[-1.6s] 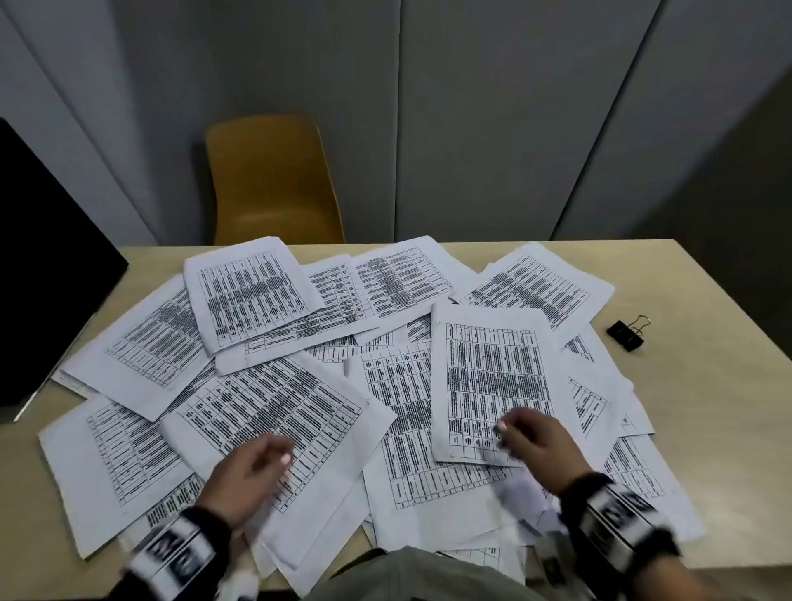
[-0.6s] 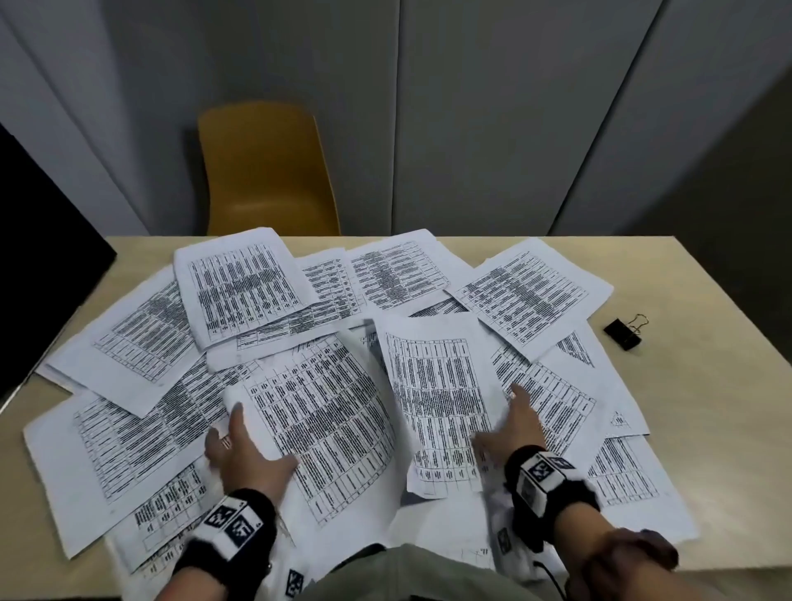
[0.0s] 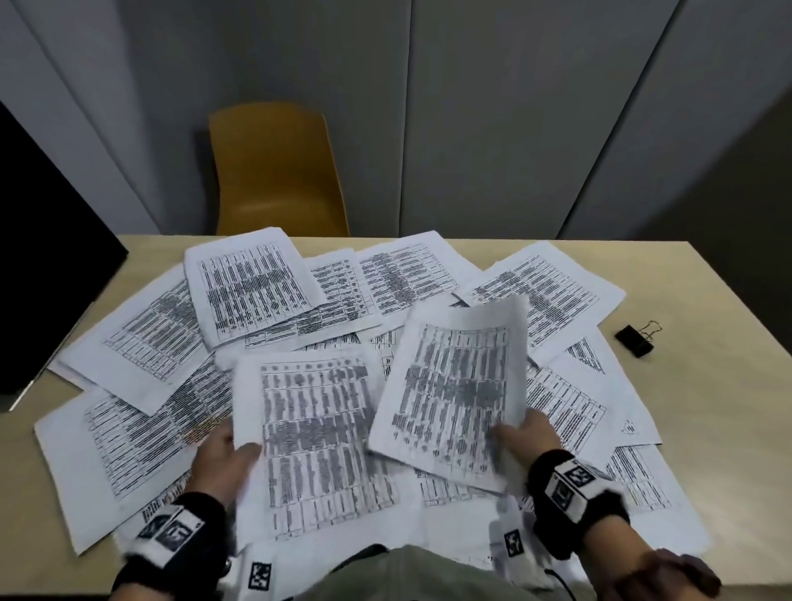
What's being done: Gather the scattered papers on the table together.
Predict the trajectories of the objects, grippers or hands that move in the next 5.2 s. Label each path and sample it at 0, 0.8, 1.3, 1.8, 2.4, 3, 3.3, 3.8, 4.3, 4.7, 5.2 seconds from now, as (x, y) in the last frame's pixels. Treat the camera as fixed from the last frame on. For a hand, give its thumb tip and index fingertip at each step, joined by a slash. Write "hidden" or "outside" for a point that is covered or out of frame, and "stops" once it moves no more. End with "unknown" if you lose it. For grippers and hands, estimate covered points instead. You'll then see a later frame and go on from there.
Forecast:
printed paper sheet: (455, 390) (396, 422) (384, 419) (386, 414) (379, 411) (370, 391) (377, 402) (378, 404) (379, 404) (383, 412) (389, 416)
printed paper sheets, small batch: (319, 440) (313, 398) (300, 399) (301, 395) (291, 396) (280, 393) (282, 391) (285, 390) (286, 393) (294, 395) (299, 397)
printed paper sheet: (544, 297) (544, 297) (544, 297) (538, 291) (528, 315) (507, 353) (507, 353) (507, 353) (507, 353) (487, 333) (505, 330)
printed paper sheets, small batch: (569, 409) (569, 409) (569, 409) (569, 409) (569, 409) (511, 468) (504, 451) (512, 447) (513, 443) (502, 416) (532, 413)
left hand: (254, 453)/(256, 426) (313, 451)/(310, 440) (307, 453)/(300, 446) (312, 454)/(311, 443) (307, 451)/(305, 445) (308, 440)/(302, 448) (306, 449)/(305, 443) (307, 449)/(309, 438) stops
right hand: (490, 431)/(498, 426) (452, 431)/(462, 416) (520, 365)/(529, 338) (525, 374)/(529, 344) (533, 387)/(531, 393) (562, 422)/(620, 405) (560, 401)/(611, 393) (629, 400)/(631, 397) (570, 415)/(576, 443) (507, 406)/(522, 420) (560, 437)/(564, 435)

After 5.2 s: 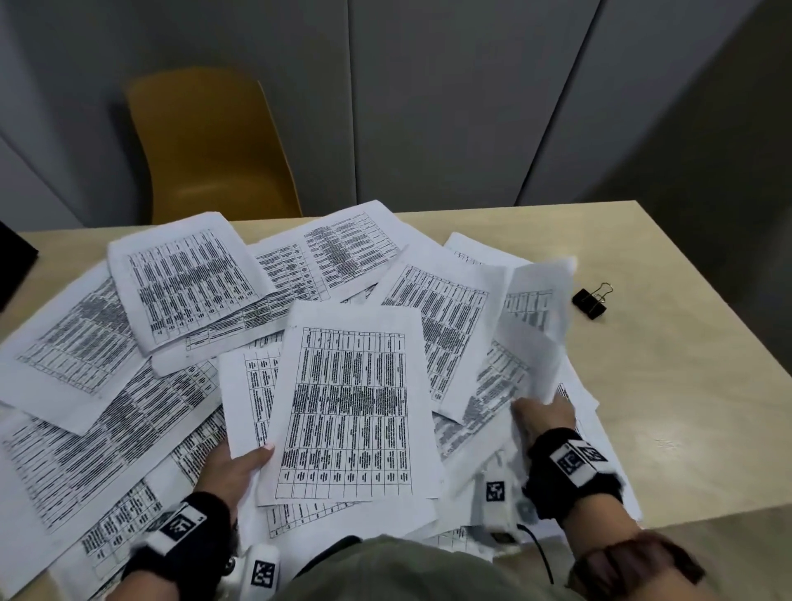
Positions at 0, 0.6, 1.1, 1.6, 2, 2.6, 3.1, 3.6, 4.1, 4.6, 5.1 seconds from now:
printed paper sheet: (351, 404) (356, 409) (362, 413) (360, 413) (363, 413) (358, 413) (330, 330) hidden hidden hidden hidden
printed paper sheets, small batch: (251, 397) (262, 393) (268, 391) (268, 395) (268, 392) (267, 392) (262, 378) (275, 382) (259, 381) stops
printed paper sheets, small batch: (495, 384) (506, 378) (507, 375) (614, 279) (655, 281) (700, 262) (371, 407) (362, 430) (345, 429) (341, 426) (340, 425)
printed paper sheet: hidden hidden hidden (516, 459) (516, 459) (516, 459) (516, 459) (516, 459) (518, 428) (510, 418) (527, 381)
left hand: (271, 451)/(267, 436) (275, 450)/(275, 440) (280, 452)/(278, 438) (281, 450)/(280, 439) (282, 447)/(281, 441) (282, 451)/(281, 442) (277, 416)/(282, 430) (286, 459)/(280, 450) (279, 450)/(273, 433) (279, 448)/(271, 432) (279, 450)/(274, 438)
right hand: (521, 407)/(526, 404) (542, 397)/(545, 397) (508, 393)/(534, 402) (633, 320)/(658, 330) (647, 325)/(666, 338) (678, 313)/(677, 320) (433, 403)/(453, 385) (442, 392)/(443, 395) (553, 391)/(588, 385) (565, 384)/(570, 383) (466, 370)/(502, 380)

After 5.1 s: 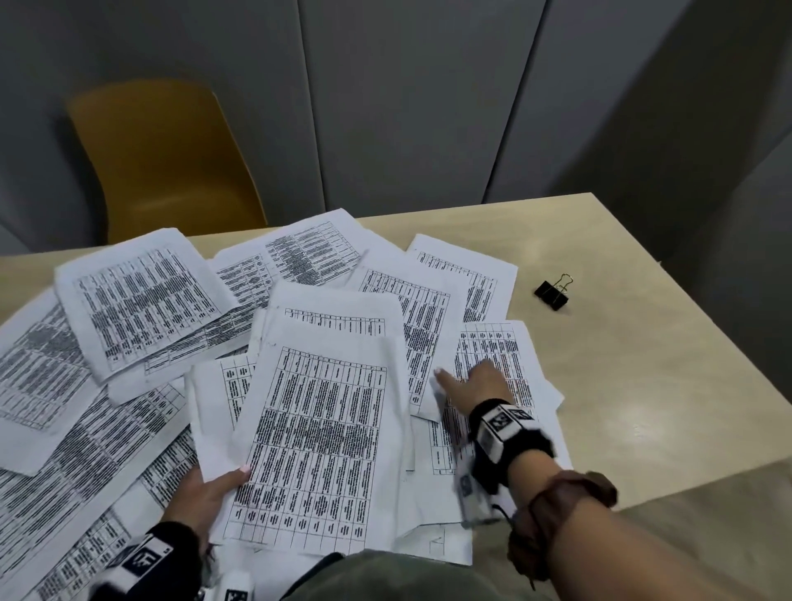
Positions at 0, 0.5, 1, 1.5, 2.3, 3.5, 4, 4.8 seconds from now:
printed paper sheets, small batch: (220, 403) (219, 402) (220, 404) (218, 403) (221, 404) (227, 423) (211, 428) hidden
printed paper sheet: (418, 322) (420, 337) (444, 352) (443, 352) (466, 339) (306, 409) (275, 425) (217, 406)
printed paper sheet: (489, 384) (489, 384) (468, 456) (492, 437) (475, 445) (363, 513) (344, 531) (326, 526)
left hand: (249, 471)/(244, 458) (249, 471)/(245, 456) (250, 471)/(246, 454) (249, 471)/(244, 457) (249, 469)/(240, 460) (241, 440)/(244, 446) (258, 471)/(242, 463) (245, 446)/(233, 446)
right hand: (435, 370)/(472, 378) (470, 391)/(468, 388) (495, 393)/(509, 389) (524, 393)/(532, 385) (521, 377)/(533, 373) (435, 409)/(436, 405) (411, 399)/(406, 390) (370, 390)/(393, 376)

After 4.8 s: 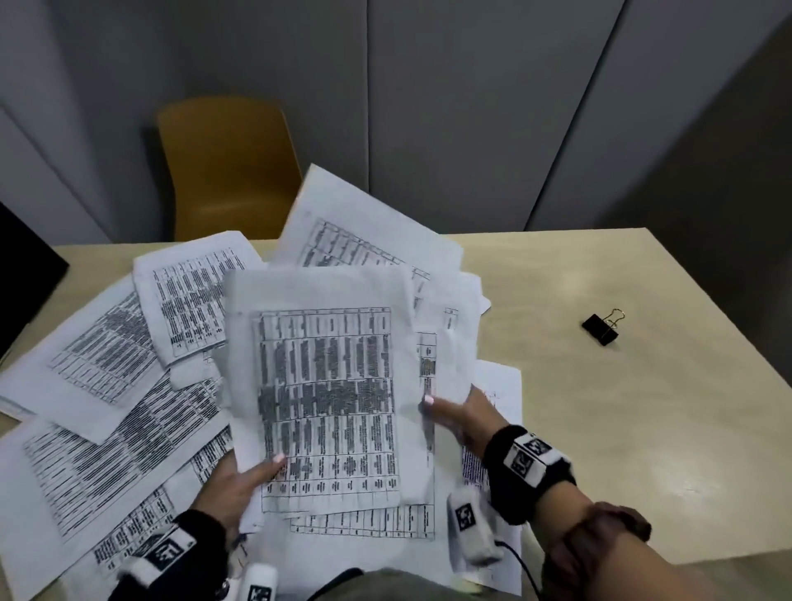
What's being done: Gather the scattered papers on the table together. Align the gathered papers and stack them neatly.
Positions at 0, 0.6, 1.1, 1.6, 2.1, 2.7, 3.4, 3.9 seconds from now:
printed paper sheet: (328, 397) (375, 408) (373, 405) (351, 386) (354, 389) (355, 393) stops
printed paper sheet: (93, 357) (93, 357) (93, 357) (93, 357) (93, 357) (93, 357) (192, 426) (195, 429)
printed paper sheet: (105, 465) (105, 465) (105, 465) (120, 463) (177, 447) (212, 448) (145, 556) (169, 548)
printed paper sheet: (371, 530) (388, 533) (382, 531) (355, 519) (360, 513) (349, 520) (355, 517) (358, 520)
left hand: (294, 442)/(278, 442) (279, 445)/(282, 446) (326, 440)/(288, 433) (161, 449)/(142, 432) (193, 508)/(161, 489) (91, 426)/(32, 434) (121, 500)/(59, 525) (129, 479)/(115, 499)
right hand: (414, 403)/(434, 393) (444, 430)/(446, 434) (426, 427)/(435, 421) (411, 407)/(421, 407) (402, 418)/(421, 432) (407, 414)/(425, 425) stops

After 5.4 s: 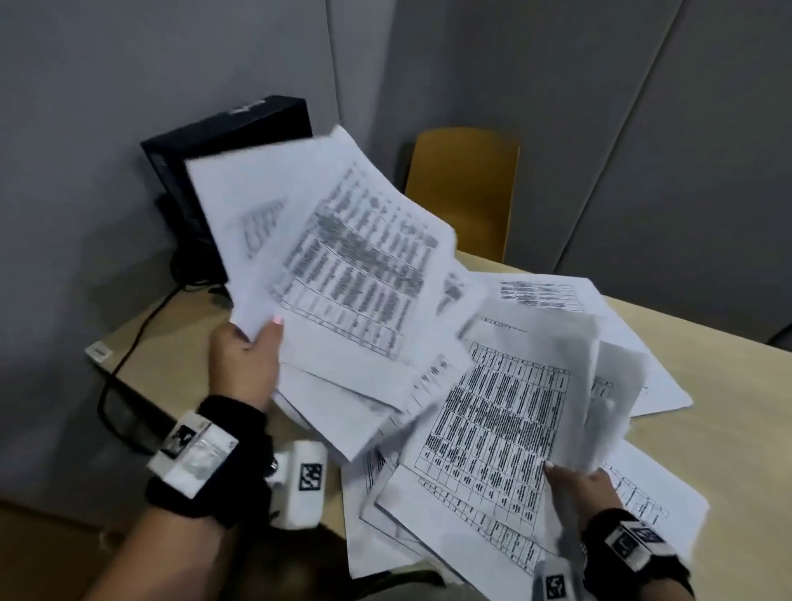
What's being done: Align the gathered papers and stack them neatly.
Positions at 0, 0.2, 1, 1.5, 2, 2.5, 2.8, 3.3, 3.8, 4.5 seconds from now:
printed paper sheet: (497, 427) (542, 445) hidden hidden hidden hidden hidden hidden hidden hidden
printed paper sheet: (353, 263) (435, 342) (537, 394) (548, 396) (548, 392) (538, 403) stops
printed paper sheet: (417, 274) (417, 274) (417, 274) (435, 270) (434, 295) (435, 299) (438, 298) (443, 296) (466, 290) (477, 292)
printed paper sheet: (371, 403) (441, 464) hidden hidden hidden hidden hidden hidden hidden hidden
printed paper sheet: (464, 533) (488, 543) hidden hidden hidden hidden hidden hidden hidden hidden
left hand: (275, 316)/(278, 309) (359, 377)/(360, 364) (381, 352)/(366, 340) (407, 323)/(360, 305) (371, 372)/(365, 361) (372, 385)/(336, 360) (363, 397)/(349, 385) (407, 347)/(359, 346) (420, 363)/(384, 347) (424, 367)/(401, 344)
right hand: (547, 467)/(558, 484) (547, 469)/(555, 483) (562, 463)/(568, 478) (580, 473)/(585, 480) (581, 463)/(615, 481) (571, 464)/(575, 486) (574, 475)/(581, 488) (570, 460)/(579, 475) (568, 475)/(574, 478) (579, 477)/(583, 475)

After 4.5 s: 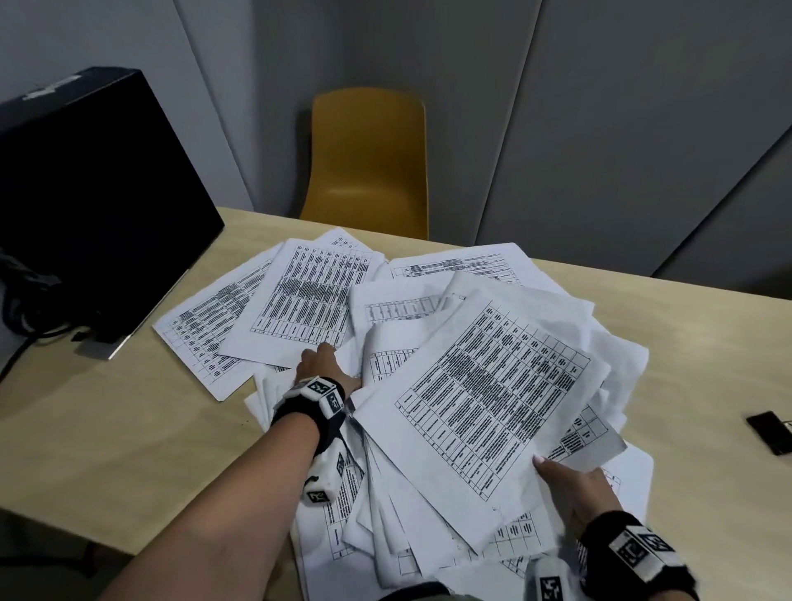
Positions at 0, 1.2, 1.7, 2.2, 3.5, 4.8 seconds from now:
printed paper sheet: (485, 397) (474, 406) (474, 406) (486, 399) (507, 449) hidden
printed paper sheet: (398, 307) (336, 404) (336, 399) (330, 406) (321, 350) (433, 431)
left hand: (361, 378)/(331, 356) (298, 435)/(264, 413) (320, 449)/(305, 436) (294, 436)/(290, 419) (259, 405)/(253, 394) (366, 441)/(355, 427)
right hand: (536, 459)/(539, 454) (528, 462)/(534, 461) (530, 462)/(533, 466) (527, 456)/(535, 460) (530, 462)/(556, 493) (543, 473)/(546, 475)

